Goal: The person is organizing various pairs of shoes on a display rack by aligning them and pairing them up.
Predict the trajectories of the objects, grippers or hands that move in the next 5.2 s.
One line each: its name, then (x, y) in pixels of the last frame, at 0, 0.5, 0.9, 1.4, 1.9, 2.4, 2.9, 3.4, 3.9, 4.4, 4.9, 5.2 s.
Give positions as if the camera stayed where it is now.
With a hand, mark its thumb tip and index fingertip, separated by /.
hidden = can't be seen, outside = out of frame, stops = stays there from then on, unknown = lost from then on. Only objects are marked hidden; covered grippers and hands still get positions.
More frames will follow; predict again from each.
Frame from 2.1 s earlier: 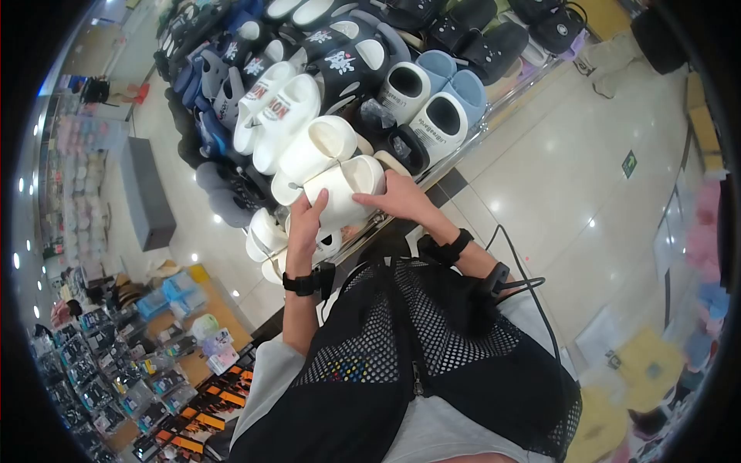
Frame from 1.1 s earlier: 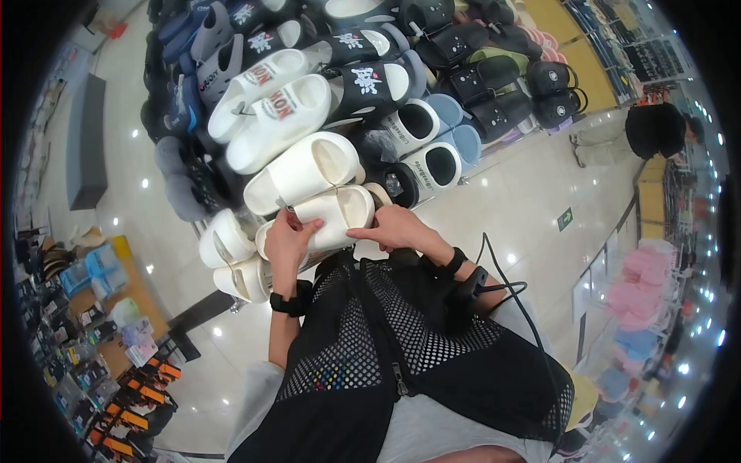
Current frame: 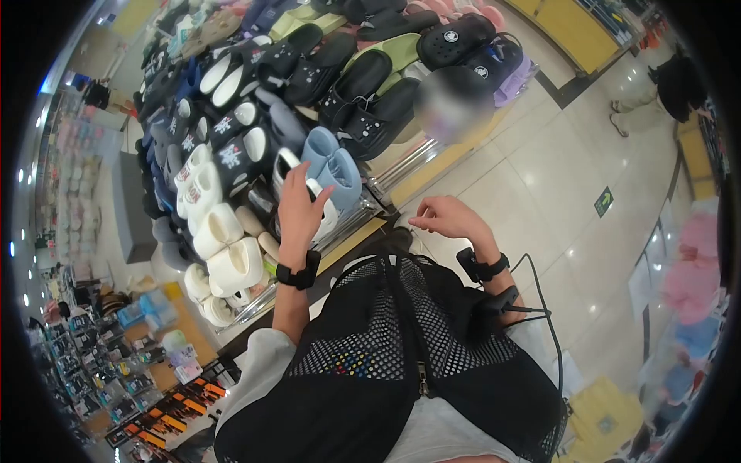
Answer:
left hand: (330, 185)/(307, 159) (365, 131)/(336, 98) (367, 131)/(346, 98) (369, 129)/(346, 99) (444, 69)/(421, 39) (474, 80)/(450, 39) (470, 80)/(449, 41) (490, 67)/(462, 25) (482, 69)/(465, 32) (483, 70)/(461, 34) (506, 8)/outside (507, 14)/(485, 5)
right hand: (411, 218)/(423, 218) (445, 157)/(450, 149) (420, 91)/(418, 67) (416, 92)/(407, 67) (506, 36)/(503, 26) (500, 53)/(490, 23) (497, 55)/(488, 29) (496, 53)/(486, 33) (499, 56)/(488, 34) (546, 50)/(529, 33) (558, 39)/(546, 27) (553, 28)/(541, 18)

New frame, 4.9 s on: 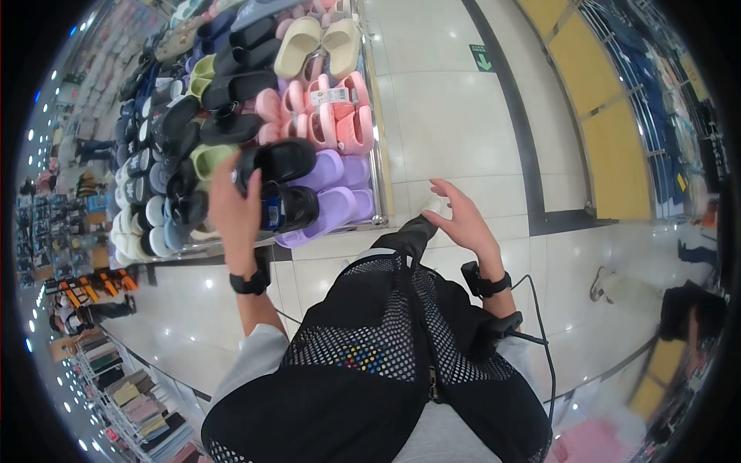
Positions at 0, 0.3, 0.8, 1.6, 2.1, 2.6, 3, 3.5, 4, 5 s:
pair of beige slides: (320, 47) (320, 47) (320, 47) (320, 47) (320, 47) (319, 47) (309, 36) outside stops
pair of gray-blue OK slides: (264, 9) (264, 9) (264, 9) (264, 9) (264, 9) (264, 9) (264, 9) (264, 9) (268, 7) outside
left hand: (255, 172)/(236, 149) (366, 138)/(329, 118) (372, 123)/(354, 118) (371, 134)/(355, 128) (353, 42)/(337, 39) (355, 46)/(339, 36) (344, 36)/(327, 29) (289, 7)/(274, 11) outside/(247, 21) outside/(254, 3)
right hand: (426, 210)/(434, 177) (464, 177)/(469, 150) (444, 107)/(436, 90) (360, 90)/(349, 91) (344, 21)/(352, 25) (344, 37)/(366, 30) (339, 29)/(365, 28) outside outside/(276, 4) outside

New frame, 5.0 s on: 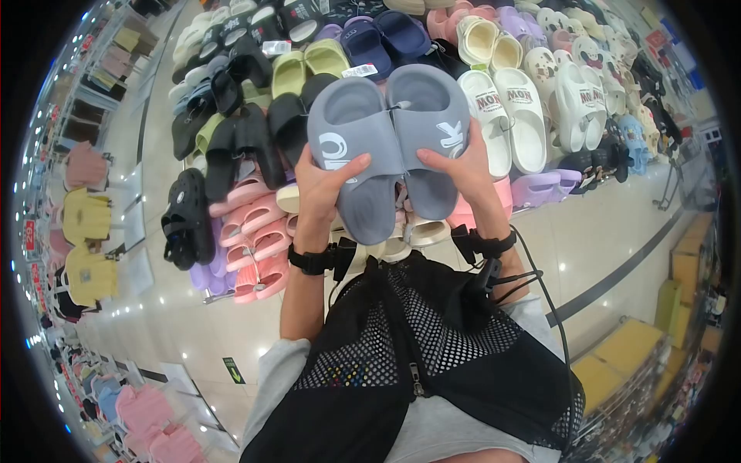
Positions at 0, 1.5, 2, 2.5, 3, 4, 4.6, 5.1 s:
pair of gray-blue OK slides: (389, 145) (414, 113) stops
left hand: (367, 153)/(342, 130) (388, 129)/(360, 103) (379, 146)/(366, 127) (442, 217)/(445, 196) (438, 236)/(445, 212) (497, 219)/(505, 196) (491, 213)/(493, 195) (538, 136)/(537, 117)
right hand: (418, 151)/(448, 110) (463, 108)/(481, 90) (476, 142)/(477, 127) (469, 214)/(477, 205) (457, 215)/(466, 199) (536, 245)/(537, 232) (550, 246)/(549, 235) (581, 197)/(578, 188)

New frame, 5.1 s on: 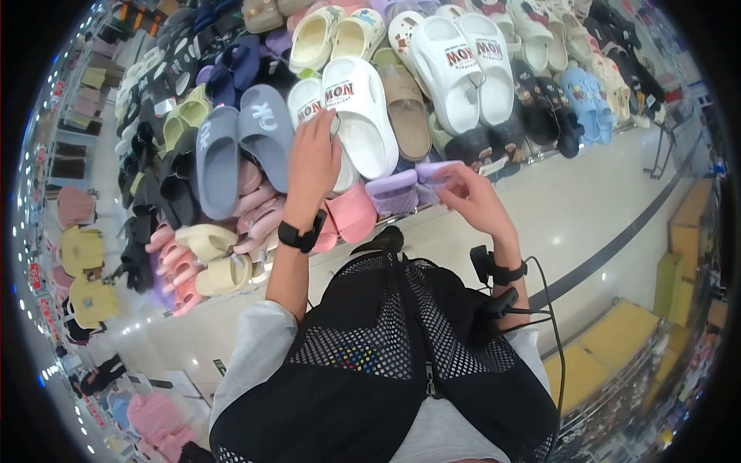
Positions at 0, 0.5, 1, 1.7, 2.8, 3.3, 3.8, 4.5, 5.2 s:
left hand: (336, 138)/(332, 114) (331, 128)/(337, 103) (343, 135)/(351, 117) (410, 81)/(382, 53) (443, 53)/(411, 49) (445, 58)/(416, 48) (448, 81)/(435, 70) (591, 118)/(582, 103) (577, 85)/(552, 66)
right hand: (441, 194)/(440, 181) (351, 98)/(377, 80) (355, 105)/(372, 80) (505, 45)/(514, 40) (473, 56)/(486, 46) (508, 65)/(515, 56) (584, 131)/(583, 129) (620, 157)/(617, 152) (622, 98)/(617, 105)

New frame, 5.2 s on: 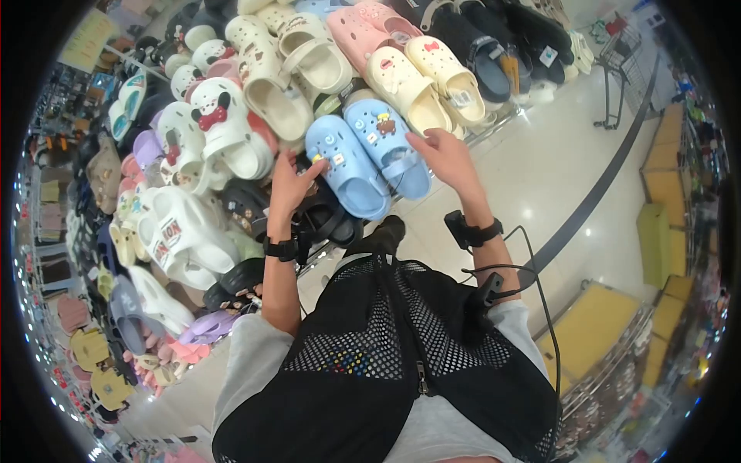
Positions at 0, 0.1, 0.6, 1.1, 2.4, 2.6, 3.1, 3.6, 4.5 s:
pair of black clogs with blue-gray insoles: (492, 58) (492, 58) (492, 58) (492, 58) (492, 58) (492, 58) (473, 63) (472, 63) (477, 60)
left hand: (322, 159)/(291, 146) (329, 156)/(299, 136) (332, 153)/(296, 139) (327, 146)/(298, 133) (453, 81)/(433, 56) (474, 73)/(458, 47) (454, 27)/(428, 13) (462, 31)/(423, 16) (464, 28)/(439, 21)
right hand: (409, 133)/(425, 135) (387, 128)/(419, 144) (375, 136)/(411, 137) (424, 114)/(424, 114) (486, 55)/(478, 44) (520, 39)/(515, 31) (492, 22)/(492, 17) (492, 26)/(486, 21) (490, 24)/(483, 15)

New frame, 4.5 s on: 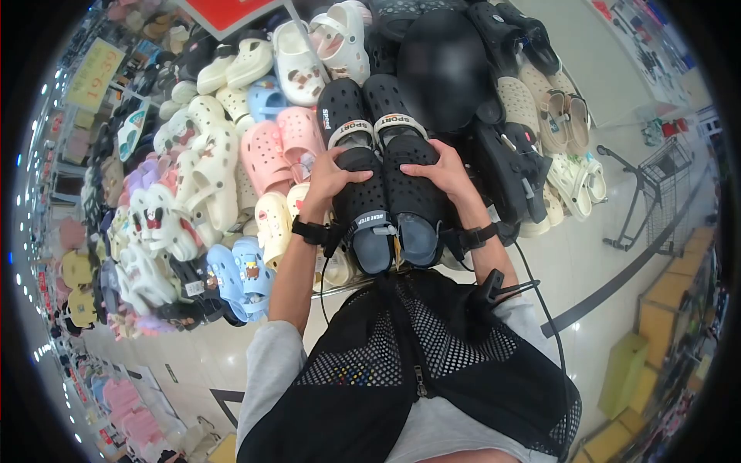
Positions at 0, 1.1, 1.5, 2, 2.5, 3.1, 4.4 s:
left hand: (367, 173)/(350, 152) (353, 226)/(351, 186) (362, 227)/(358, 192) (516, 238)/(520, 214) (576, 215)/(578, 199) (595, 158)/(597, 144) (588, 109)/(575, 94)
right hand: (406, 169)/(416, 146) (420, 188)/(437, 161) (494, 250)/(491, 228) (578, 266)/(577, 253) (617, 268)/(614, 260) (643, 210)/(641, 204) (579, 118)/(569, 89)

